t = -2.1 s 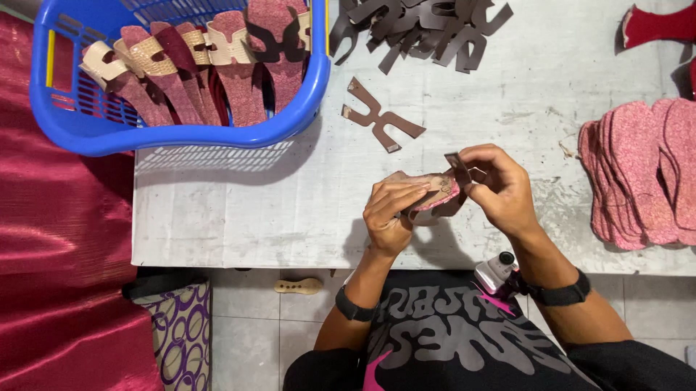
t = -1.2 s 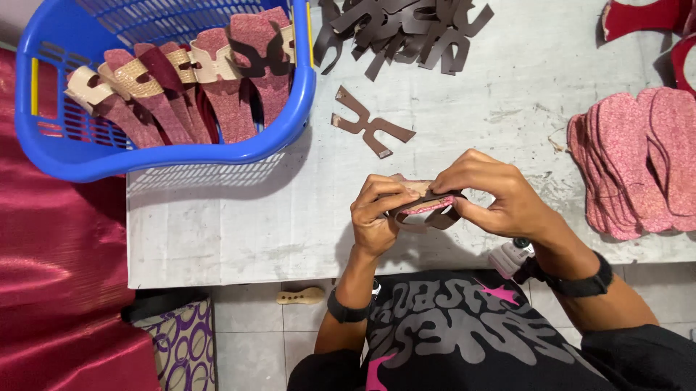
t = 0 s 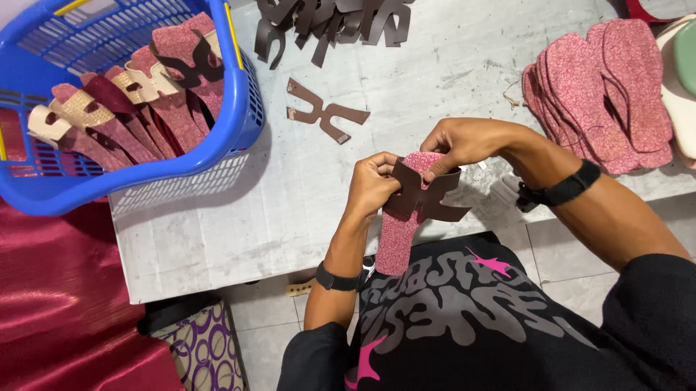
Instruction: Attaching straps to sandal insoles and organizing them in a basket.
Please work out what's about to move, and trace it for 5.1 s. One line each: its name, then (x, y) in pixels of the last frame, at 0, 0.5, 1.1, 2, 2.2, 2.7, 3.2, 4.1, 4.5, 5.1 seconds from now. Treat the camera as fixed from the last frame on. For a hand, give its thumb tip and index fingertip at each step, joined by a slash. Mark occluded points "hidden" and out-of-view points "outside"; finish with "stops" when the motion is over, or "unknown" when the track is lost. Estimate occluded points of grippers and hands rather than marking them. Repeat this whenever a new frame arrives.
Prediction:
pink insole with dark brown strap: (407, 209) (392, 209) (383, 193) (389, 203) (389, 196) (400, 202) (434, 195) (535, 184) (549, 185) (535, 189)
left hand: (403, 181)/(407, 168) (381, 178)/(381, 157) (374, 189)/(362, 164) (383, 184)/(386, 186) (383, 187)/(383, 178) (384, 185)/(383, 166) (414, 179)/(422, 166) (520, 169)/(516, 159) (541, 163)/(524, 137) (531, 191)/(517, 152)
right hand: (429, 183)/(425, 180) (416, 172)/(415, 173) (417, 162)/(410, 158) (419, 167)/(420, 169) (421, 163)/(418, 163) (438, 162)/(433, 160) (468, 155)/(466, 155) (567, 145)/(562, 147) (574, 146)/(566, 147) (561, 147)/(556, 150)

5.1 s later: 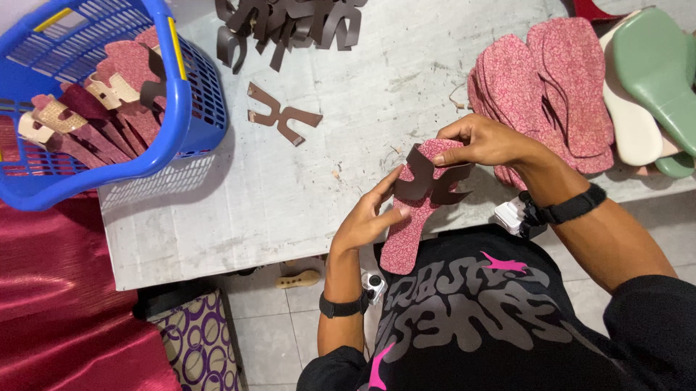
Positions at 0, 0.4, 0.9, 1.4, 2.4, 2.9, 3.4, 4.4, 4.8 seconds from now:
pink insole with dark brown strap: (415, 203) (418, 209) (418, 197) (417, 200) (371, 211) (317, 219) (283, 218) (275, 204) (287, 202)
left hand: (406, 206)/(402, 168) (405, 166)/(414, 155) (391, 170)/(404, 165) (390, 179)/(383, 166) (341, 153)/(353, 169) (302, 176)/(316, 184) (256, 174)/(279, 177) (232, 162)/(252, 154) (235, 170)/(255, 162)
right hand: (436, 163)/(439, 165) (433, 166)/(436, 165) (439, 156)/(441, 157) (433, 157)/(440, 157) (367, 171)/(371, 169) (306, 190)/(296, 159) (269, 178)/(265, 150) (270, 189)/(268, 162) (288, 178)/(285, 173)

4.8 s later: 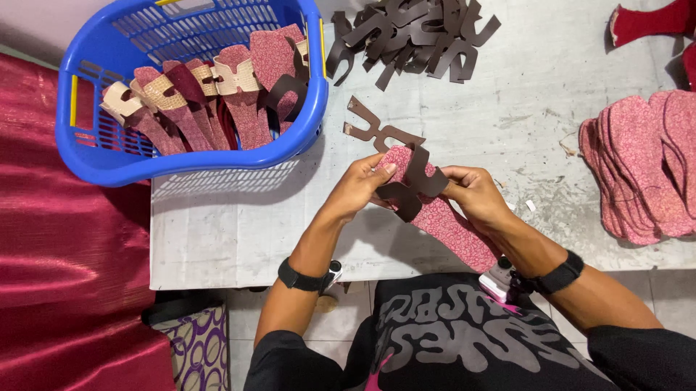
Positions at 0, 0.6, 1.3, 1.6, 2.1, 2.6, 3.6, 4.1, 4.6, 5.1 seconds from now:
pink insole with dark brown strap: (433, 209) (486, 208) (596, 224) (578, 231) (518, 232) (424, 216) (215, 111) (138, 66) (146, 60) (178, 81)
left hand: (394, 165)/(405, 161) (447, 182)/(454, 178) (562, 187)/(564, 186) (547, 199)/(548, 193) (481, 208)/(484, 205) (383, 201)/(391, 191) (166, 86)/(181, 78) (90, 33)/(103, 24) (111, 34)/(118, 26) (150, 54)/(156, 46)
right hand: (434, 184)/(427, 178) (481, 184)/(473, 185) (578, 205)/(569, 210) (560, 214)/(549, 218) (502, 217)/(493, 223) (417, 201)/(411, 207) (228, 82)/(218, 89) (131, 15)/(138, 29) (135, 30)/(145, 38) (176, 53)/(182, 59)

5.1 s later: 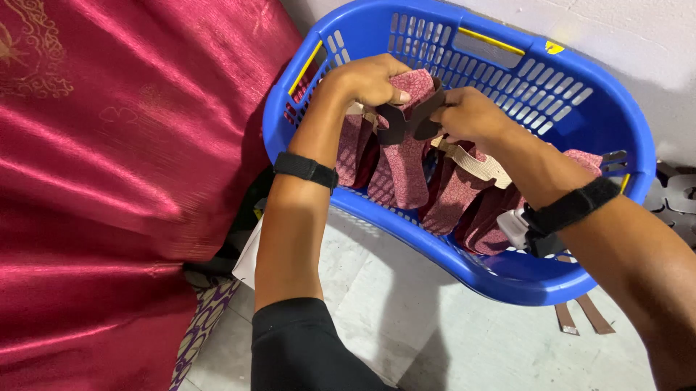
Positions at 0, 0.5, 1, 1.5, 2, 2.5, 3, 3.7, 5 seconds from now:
pink insole with dark brown strap: (406, 139) (416, 166) (419, 191) (414, 200) (404, 198) (393, 197) (392, 197) (393, 199) (404, 214)
left hand: (409, 99)/(416, 88) (392, 125)/(400, 116) (379, 168)/(394, 149) (365, 184)/(385, 172) (356, 178)/(375, 169) (348, 179)/(356, 173) (348, 181)/(349, 178) (349, 172)/(352, 169) (494, 274)/(509, 255)
right hand: (433, 113)/(426, 115) (423, 128)/(415, 132) (410, 161)/(405, 162) (402, 173)/(396, 167) (384, 172)/(386, 166) (388, 181)/(393, 173) (387, 182)/(397, 176) (386, 179)/(397, 174) (653, 297)/(653, 253)

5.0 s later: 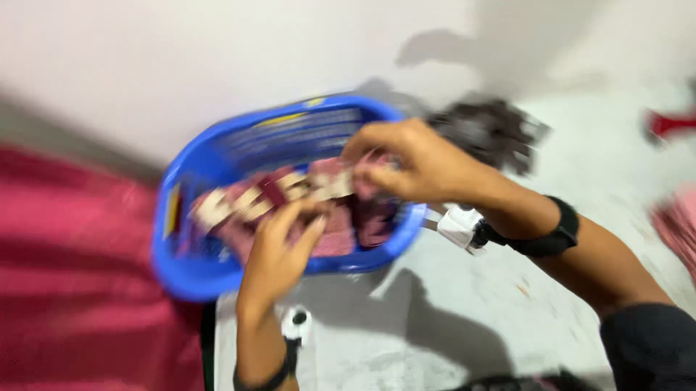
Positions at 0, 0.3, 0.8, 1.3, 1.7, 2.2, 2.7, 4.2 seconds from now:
pink patterned insole: hidden outside outside outside outside outside (684, 255) (586, 258)
left hand: (321, 223)/(325, 207) (459, 298)/(469, 291) (610, 279)/(610, 276) (583, 180)/(587, 182) (668, 199)/(669, 202) outside outside (607, 254)/(606, 247)
right hand: (367, 175)/(352, 157) (674, 262)/(666, 240) outside outside outside outside outside (689, 312)/(683, 307)

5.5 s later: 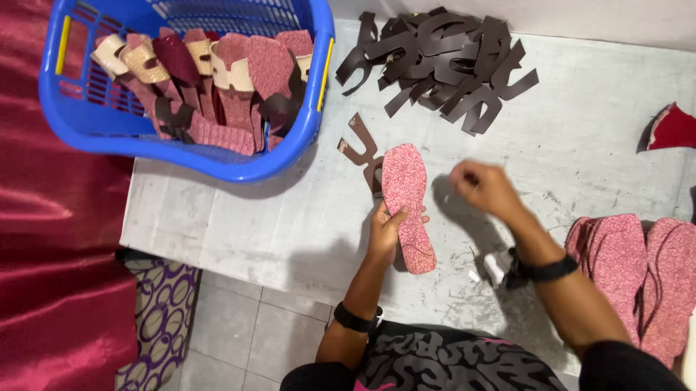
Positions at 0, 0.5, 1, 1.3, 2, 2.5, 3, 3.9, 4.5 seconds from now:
pink patterned insole: (408, 206) (398, 204) (395, 203) (400, 202) (389, 204) (384, 202) (387, 204) stops
brown H-shaped strap: hidden (418, 45) (436, 39) (443, 23) (405, 117) stops
brown H-shaped strap: hidden hidden hidden hidden (420, 57) (391, 48) (386, 80) stops
left hand: (407, 208)/(407, 195) (395, 204)/(398, 189) (391, 201)/(394, 188) (396, 203)/(400, 190) (387, 204)/(391, 191) (381, 202)/(385, 190) (386, 205)/(389, 193) stops
right hand: (456, 180)/(453, 180) (432, 72)/(431, 44) (444, 63)/(444, 39) (444, 49)/(445, 37) (450, 66)/(440, 42) (418, 75)/(413, 60) (449, 50)/(443, 39) (429, 66)/(424, 53) (435, 84)/(446, 54)

